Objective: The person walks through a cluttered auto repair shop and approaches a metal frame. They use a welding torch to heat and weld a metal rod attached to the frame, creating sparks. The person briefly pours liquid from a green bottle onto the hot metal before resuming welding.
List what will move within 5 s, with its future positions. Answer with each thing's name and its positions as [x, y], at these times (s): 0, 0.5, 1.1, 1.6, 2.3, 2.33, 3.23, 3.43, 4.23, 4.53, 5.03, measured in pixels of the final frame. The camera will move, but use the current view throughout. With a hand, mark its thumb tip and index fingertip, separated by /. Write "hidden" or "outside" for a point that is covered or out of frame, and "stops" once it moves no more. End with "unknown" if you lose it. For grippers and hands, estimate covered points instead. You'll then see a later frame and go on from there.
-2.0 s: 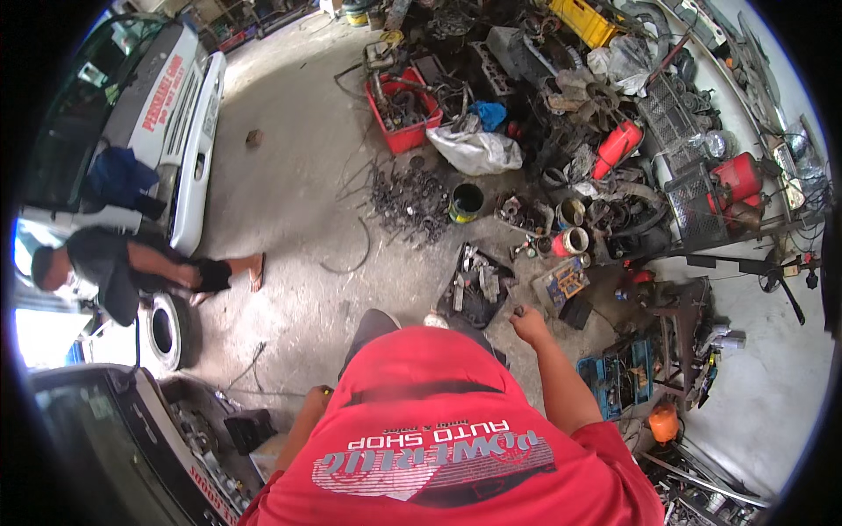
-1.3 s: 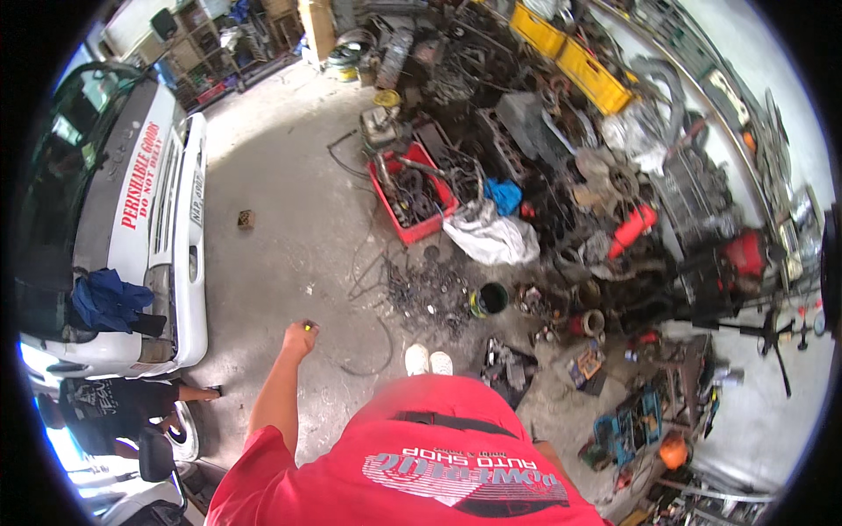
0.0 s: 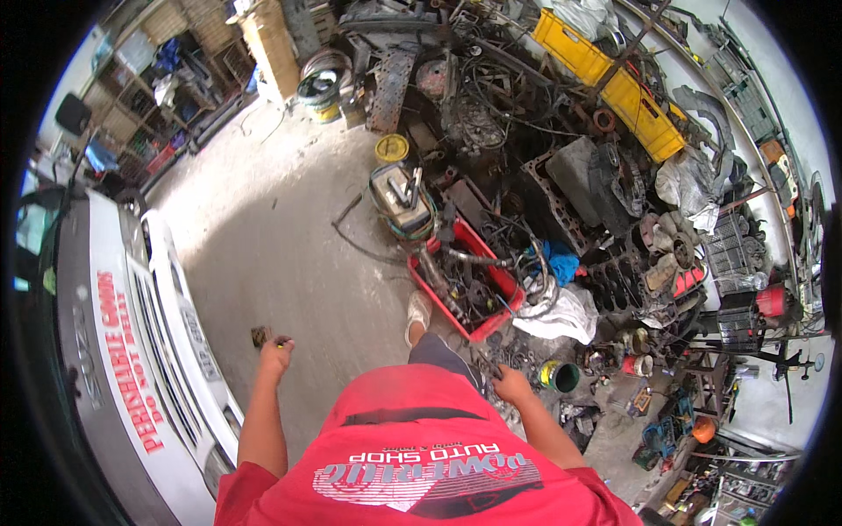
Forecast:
dark long-nose pliers: [488, 367] [514, 352] [463, 317] [417, 286] [454, 172] [447, 169] [469, 170] [453, 159] [421, 160] [451, 139] [478, 140]
thin bent metal wire: hidden hidden [433, 147] [440, 138] hidden hidden [508, 195] [501, 180] hidden hidden hidden
left hand: [289, 343]/[286, 342] [349, 186]/[345, 189] [432, 148]/[429, 151] [400, 125]/[394, 131] [255, 113]/[254, 115] [268, 107]/[268, 108] [425, 184]/[420, 186] [412, 187]/[404, 192] [372, 203]/[382, 204] [393, 175]/[398, 186] [394, 138]/[392, 175]
right hand: [491, 382]/[499, 373] [500, 359]/[499, 362] [327, 395]/[328, 401] [405, 283]/[403, 287] [440, 169]/[434, 173] [435, 165]/[429, 169] [439, 169]/[440, 167] [427, 160]/[429, 163] [388, 163]/[395, 162] [415, 147]/[420, 136] [424, 135]/[424, 130]

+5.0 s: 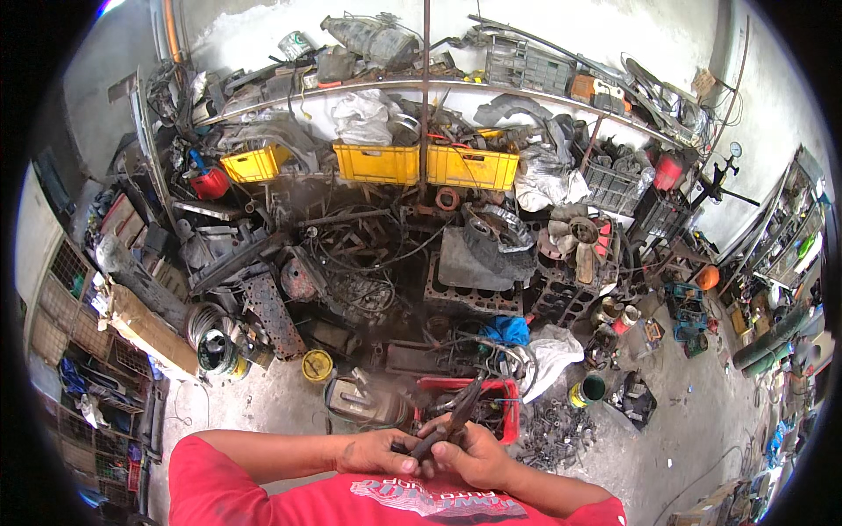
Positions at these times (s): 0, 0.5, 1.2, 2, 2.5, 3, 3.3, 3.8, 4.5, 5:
dark long-nose pliers: [459, 414] [473, 437] [463, 390] [457, 381] [449, 356] [439, 370] [440, 354] [477, 430] outside outside
thin bent metal wire: hidden hidden [436, 347] [420, 372] [428, 374] [421, 383] [417, 381] hidden hidden hidden
left hand: [417, 463]/[427, 470] [447, 467]/[448, 466] [387, 403]/[397, 395] [368, 412]/[379, 395] [360, 439]/[375, 422] [389, 409]/[405, 401] [384, 406]/[396, 400] [325, 395]/[331, 389] [435, 443]/[438, 443] [568, 482]/[563, 476]
right hand: [432, 447]/[420, 435] [443, 456]/[430, 442] [456, 409]/[443, 392] [458, 397]/[453, 389] [446, 378]/[437, 371] [428, 379]/[432, 379] [432, 363]/[435, 366] [477, 448]/[474, 444] outside outside

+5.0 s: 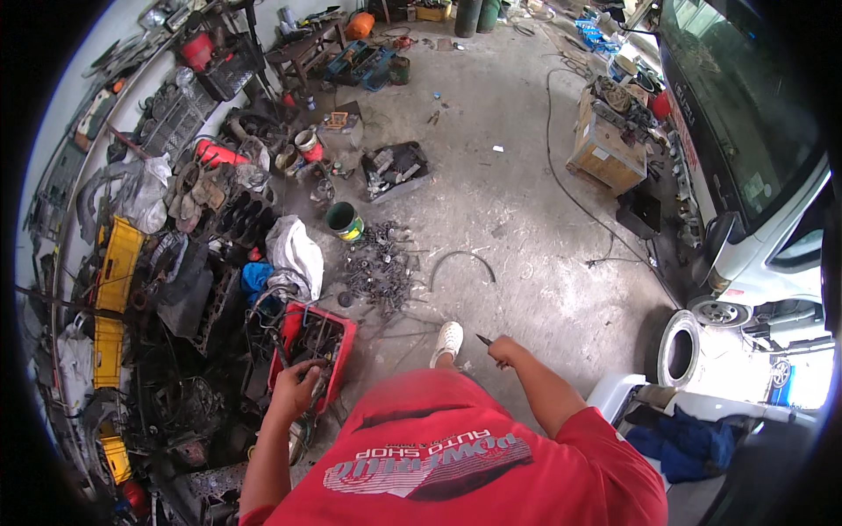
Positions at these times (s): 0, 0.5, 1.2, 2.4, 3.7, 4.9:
dark long-nose pliers: [487, 342] [481, 185] [564, 34] hidden outside hidden
thin bent metal wire: hidden hidden [530, 23] outside outside outside
left hand: [317, 370]/[318, 363] [429, 209]/[429, 214] [513, 16]/[510, 19] outside outside outside
right hand: [488, 350]/[492, 355] [479, 190]/[475, 179] [558, 32]/[556, 33] outside outside outside

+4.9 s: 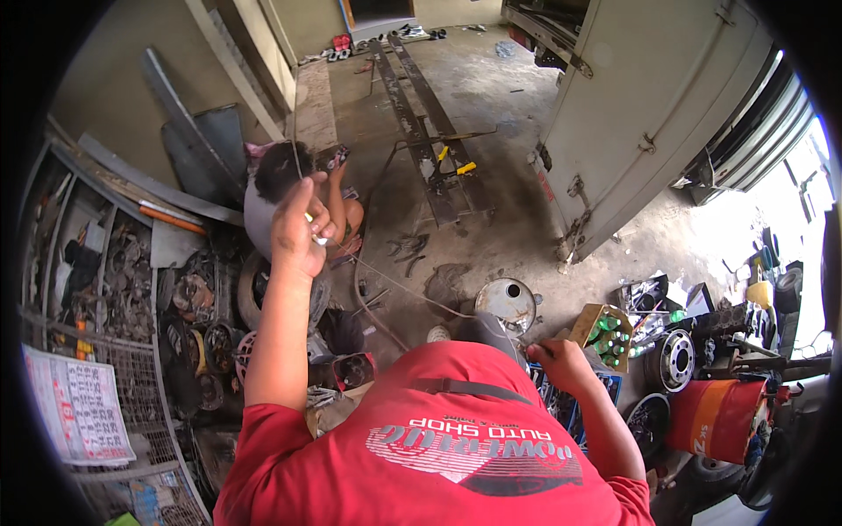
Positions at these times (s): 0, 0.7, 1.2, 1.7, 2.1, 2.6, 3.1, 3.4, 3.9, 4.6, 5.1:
thin bent metal wire: [401, 285] hidden hidden [439, 57] [441, 61] [495, 21] outside outside outside outside outside
yellow lighter: [316, 230] [367, 182] [436, 107] [427, 46] [423, 51] hidden hidden hidden hidden hidden hidden
left hand: [301, 184]/[316, 182] [358, 151]/[366, 150] [423, 85]/[427, 88] [418, 26]/[420, 29] [412, 38]/[414, 39] [483, 65]/[484, 67] [482, 16]/[486, 27] outside outside outside/[502, 1] outside/[496, 3]
right hand: [531, 353]/[539, 355] [635, 151]/[632, 151] [629, 100]/[625, 100] [579, 83]/[570, 79] [532, 50]/[535, 56] outside outside outside/[537, 1] [516, 5]/[516, 10] outside outside

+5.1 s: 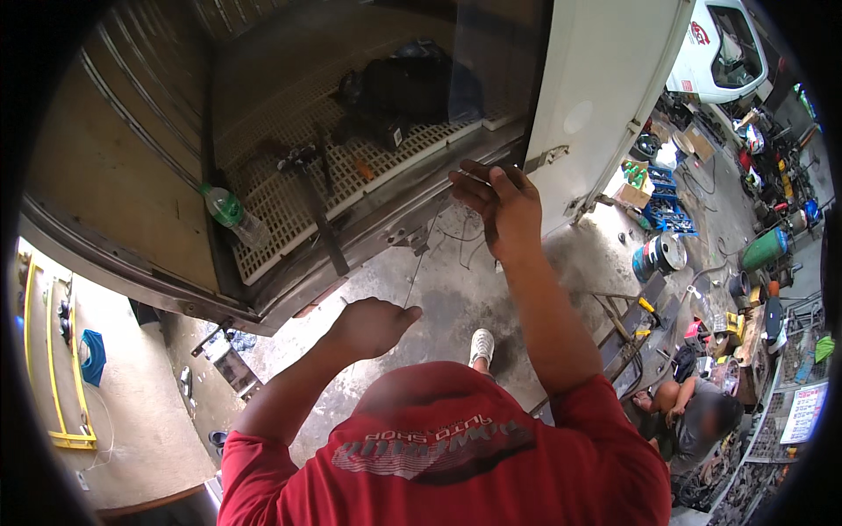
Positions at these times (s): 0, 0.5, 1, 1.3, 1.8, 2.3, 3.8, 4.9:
thin bent metal wire: [432, 237] [427, 252] [428, 307] [415, 281] [407, 232] [397, 239] [380, 294] [374, 353]
yellow lighter: hidden hidden hidden hidden hidden hidden [363, 321] [354, 377]
brass gas welding torch: [613, 313] [613, 313] [613, 313] [613, 313] [613, 313] [613, 313] [613, 313] [600, 359]
left hand: [419, 311]/[393, 331] [390, 309]/[366, 321] [383, 296]/[353, 292] [348, 275]/[327, 268] [426, 263]/[419, 273] [362, 262]/[366, 260] [370, 329]/[364, 329] [367, 378]/[365, 374]
right hand: [498, 167]/[487, 165] [501, 190]/[489, 182] [475, 353]/[458, 360] [473, 311]/[469, 323] [416, 150]/[401, 151] [455, 162]/[451, 149] [533, 309]/[540, 294] [592, 379]/[592, 381]

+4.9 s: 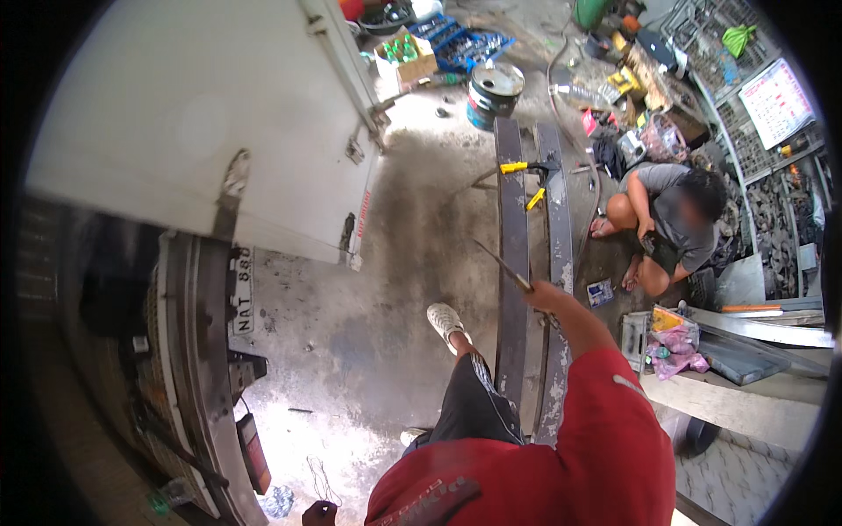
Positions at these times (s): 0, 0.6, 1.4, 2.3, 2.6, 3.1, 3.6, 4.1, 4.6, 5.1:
thin bent metal wire: [320, 476] [293, 523] outside hidden hidden hidden [178, 491] [178, 491] [178, 491] outside
yellow lighter: [324, 510] outside outside [184, 493] [189, 509] [194, 518] [188, 465] [177, 444] [173, 472] [171, 508]
brass gas welding torch: [514, 276] outside outside [254, 523] [253, 525] outside [235, 501] [246, 498] [231, 503] outside
left hand: [332, 503]/[329, 498] outside outside [193, 491]/[182, 475] [182, 501]/[181, 491] [176, 503]/[186, 500] [197, 466]/[189, 463] [188, 450]/[170, 438] [172, 436]/[169, 422] outside
right hand: [526, 300]/[529, 297] [402, 525]/[407, 504] outside outside outside outside outside/[314, 509] outside/[334, 504] outside/[315, 501] outside

